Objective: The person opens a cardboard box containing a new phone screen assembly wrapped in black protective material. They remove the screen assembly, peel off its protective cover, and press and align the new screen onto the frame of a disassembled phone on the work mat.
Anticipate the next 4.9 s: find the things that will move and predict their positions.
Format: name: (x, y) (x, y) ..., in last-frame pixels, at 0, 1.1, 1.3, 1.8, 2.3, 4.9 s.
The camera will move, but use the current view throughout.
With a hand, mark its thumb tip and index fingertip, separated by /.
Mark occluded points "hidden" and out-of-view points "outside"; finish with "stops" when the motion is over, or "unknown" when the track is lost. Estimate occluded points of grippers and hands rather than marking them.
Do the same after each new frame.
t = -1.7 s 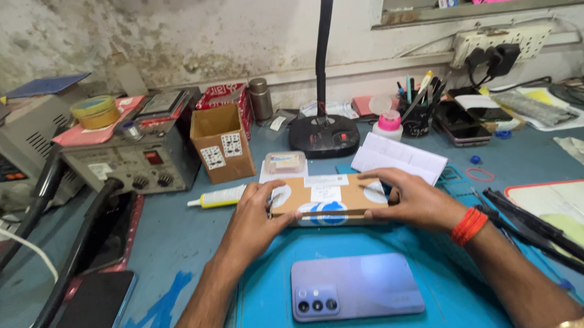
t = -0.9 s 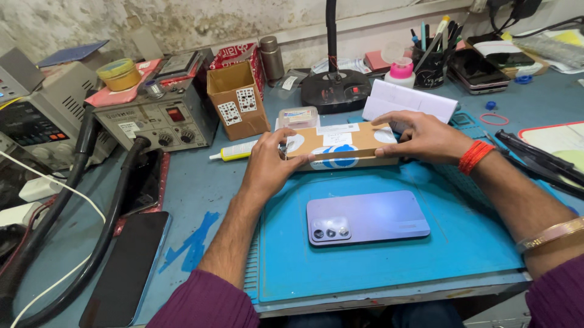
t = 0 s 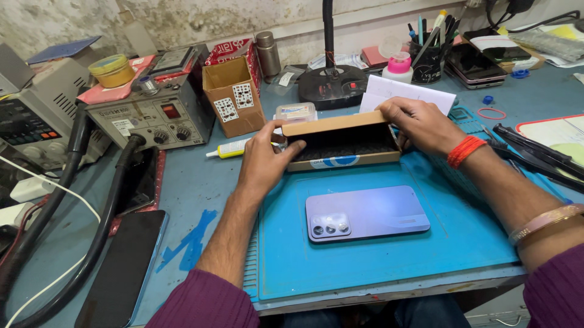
flat cardboard box with hinged lid: (340, 144) (338, 126) (338, 124) (338, 127) (335, 127) (338, 121)
left hand: (305, 144)/(289, 125) (303, 150)/(289, 116) (306, 151)/(288, 109) (308, 155)/(288, 111) (306, 156)/(293, 124) (465, 321)/(491, 312)
right hand: (382, 105)/(378, 118) (377, 104)/(376, 74) (373, 113)/(377, 78) (364, 120)/(372, 115) (370, 131)/(373, 112) (396, 104)/(404, 84)

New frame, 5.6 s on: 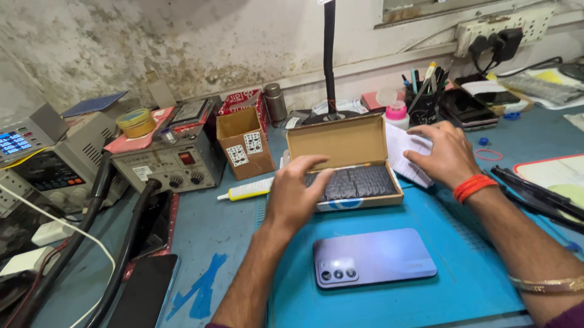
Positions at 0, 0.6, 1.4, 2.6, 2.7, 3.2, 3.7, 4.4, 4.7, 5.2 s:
left hand: (329, 174)/(324, 160) (321, 196)/(315, 176) (323, 196)/(316, 170) (321, 202)/(305, 156) (322, 201)/(306, 155) (323, 201)/(307, 156) (323, 195)/(302, 154) (323, 192)/(304, 159) (323, 193)/(299, 153) (324, 196)/(296, 150)
right hand: (400, 153)/(405, 129) (365, 183)/(370, 166) (364, 197)/(369, 161) (370, 190)/(364, 148) (371, 189)/(366, 150) (373, 175)/(369, 154) (375, 179)/(366, 140) (375, 170)/(376, 127) (375, 168)/(375, 134) (376, 168)/(370, 148)

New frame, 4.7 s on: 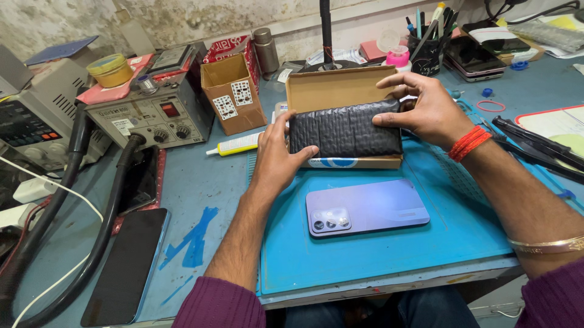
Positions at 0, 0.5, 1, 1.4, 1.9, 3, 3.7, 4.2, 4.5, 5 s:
flat cardboard box with hinged lid: (345, 118) (345, 118) (345, 123) (346, 119) (317, 103) (322, 110) (323, 108) (323, 110) (324, 110) (322, 102)
black bubble-wrap sleeve: (346, 130) (348, 130) (373, 90) (377, 84) (381, 77) (378, 81) (367, 93) (367, 94) (368, 95) (358, 119)
left hand: (317, 151)/(293, 109) (318, 153)/(290, 105) (317, 174)/(310, 158) (319, 164)/(307, 154) (306, 149)/(294, 141) (299, 157)/(300, 146) (305, 146)/(300, 131) (301, 159)/(303, 147) (300, 159)/(303, 146) (334, 167)/(306, 94)
right hand: (372, 124)/(374, 87) (373, 123)/(367, 102) (405, 67)/(411, 53) (410, 60)/(421, 46) (414, 51)/(431, 34) (410, 56)/(425, 40) (402, 66)/(408, 52) (401, 69)/(407, 55) (402, 70)/(406, 56) (385, 89)/(384, 75)

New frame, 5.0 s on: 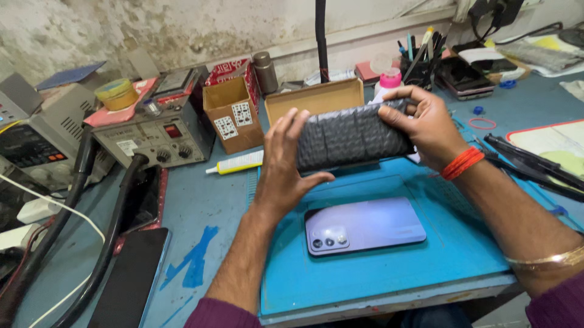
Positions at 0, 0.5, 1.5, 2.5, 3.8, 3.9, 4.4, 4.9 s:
black bubble-wrap sleeve: (354, 137) (351, 148) (332, 144) (328, 137) (304, 131) (300, 129) (292, 154) (283, 150)
phone screen assembly: hidden hidden hidden (379, 118) (399, 101) stops
left hand: (332, 184)/(303, 114) (338, 190)/(325, 121) (315, 179)/(308, 122) (303, 178)/(295, 120) (281, 168)/(273, 121) (281, 163)/(267, 118) (306, 152)/(267, 121) (289, 140)/(260, 121)
right hand: (380, 108)/(378, 94) (375, 124)/(368, 112) (376, 128)/(364, 126) (393, 96)/(387, 106) (455, 58)/(441, 67) stops

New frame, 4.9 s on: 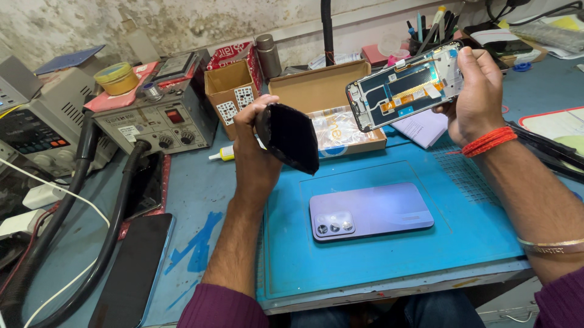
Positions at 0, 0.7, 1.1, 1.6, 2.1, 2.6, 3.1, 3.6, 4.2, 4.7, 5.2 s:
black bubble-wrap sleeve: (287, 137) (291, 147) (292, 145) (295, 142) (297, 140) (295, 143) (296, 144) (299, 143) (289, 134) (276, 120) (281, 112)
left hand: (293, 126)/(264, 106) (304, 131)/(266, 105) (316, 136)/(262, 102) (309, 133)/(260, 100) (309, 133)/(268, 105) (296, 127)/(270, 110) (291, 126)/(269, 112) (288, 126)/(273, 120) (290, 130)/(266, 112) (311, 140)/(253, 96) (313, 141)/(255, 94)
right hand: (468, 39)/(453, 47) (465, 41)/(450, 50) (464, 40)/(450, 51) (462, 43)/(447, 51) (461, 46)/(447, 53) (462, 42)/(448, 51) (460, 45)/(446, 55) stops

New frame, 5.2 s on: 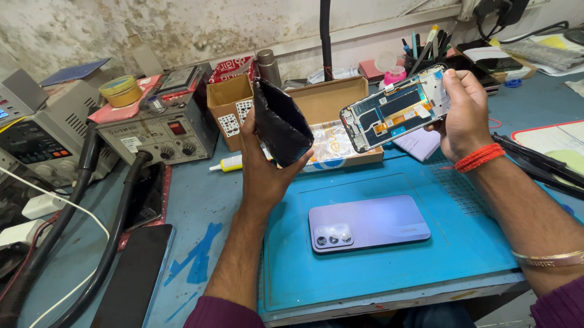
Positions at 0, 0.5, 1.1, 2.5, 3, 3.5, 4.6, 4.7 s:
black bubble-wrap sleeve: (281, 124) (292, 129) (287, 125) (286, 124) (285, 122) (284, 122) stops
left hand: (312, 153)/(255, 107) (305, 150)/(269, 116) (306, 150)/(264, 109) (303, 150)/(262, 112) (303, 149)/(260, 112) stops

